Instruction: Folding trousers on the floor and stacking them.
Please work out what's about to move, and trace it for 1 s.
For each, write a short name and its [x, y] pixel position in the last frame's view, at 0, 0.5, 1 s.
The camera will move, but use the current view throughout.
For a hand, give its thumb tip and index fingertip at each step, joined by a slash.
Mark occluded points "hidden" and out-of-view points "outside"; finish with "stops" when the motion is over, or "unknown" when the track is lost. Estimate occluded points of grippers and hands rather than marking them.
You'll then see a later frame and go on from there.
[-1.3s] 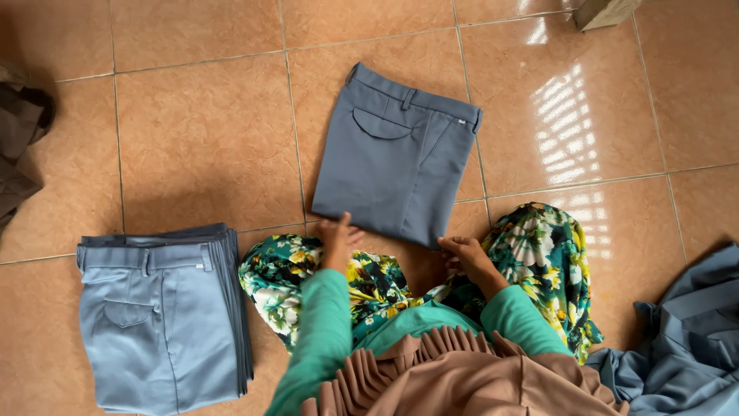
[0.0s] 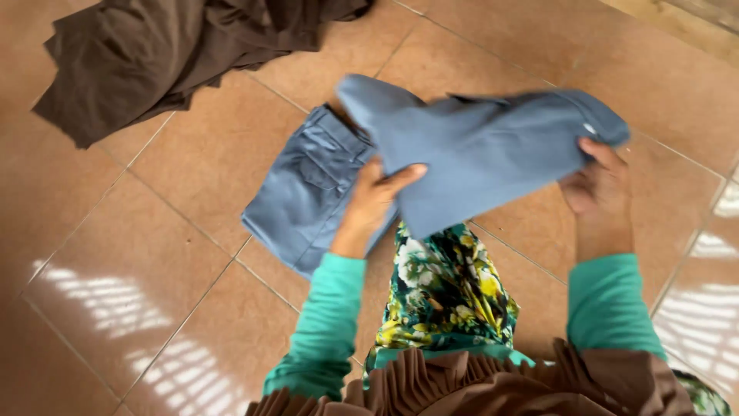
folded blue-grey trousers: [485, 150] [329, 197] [331, 201]
left hand: [425, 172]/[417, 149] [313, 261]/[293, 252] [289, 261]/[271, 264]
right hand: [575, 141]/[573, 127] [395, 189]/[414, 171] [401, 197]/[421, 179]

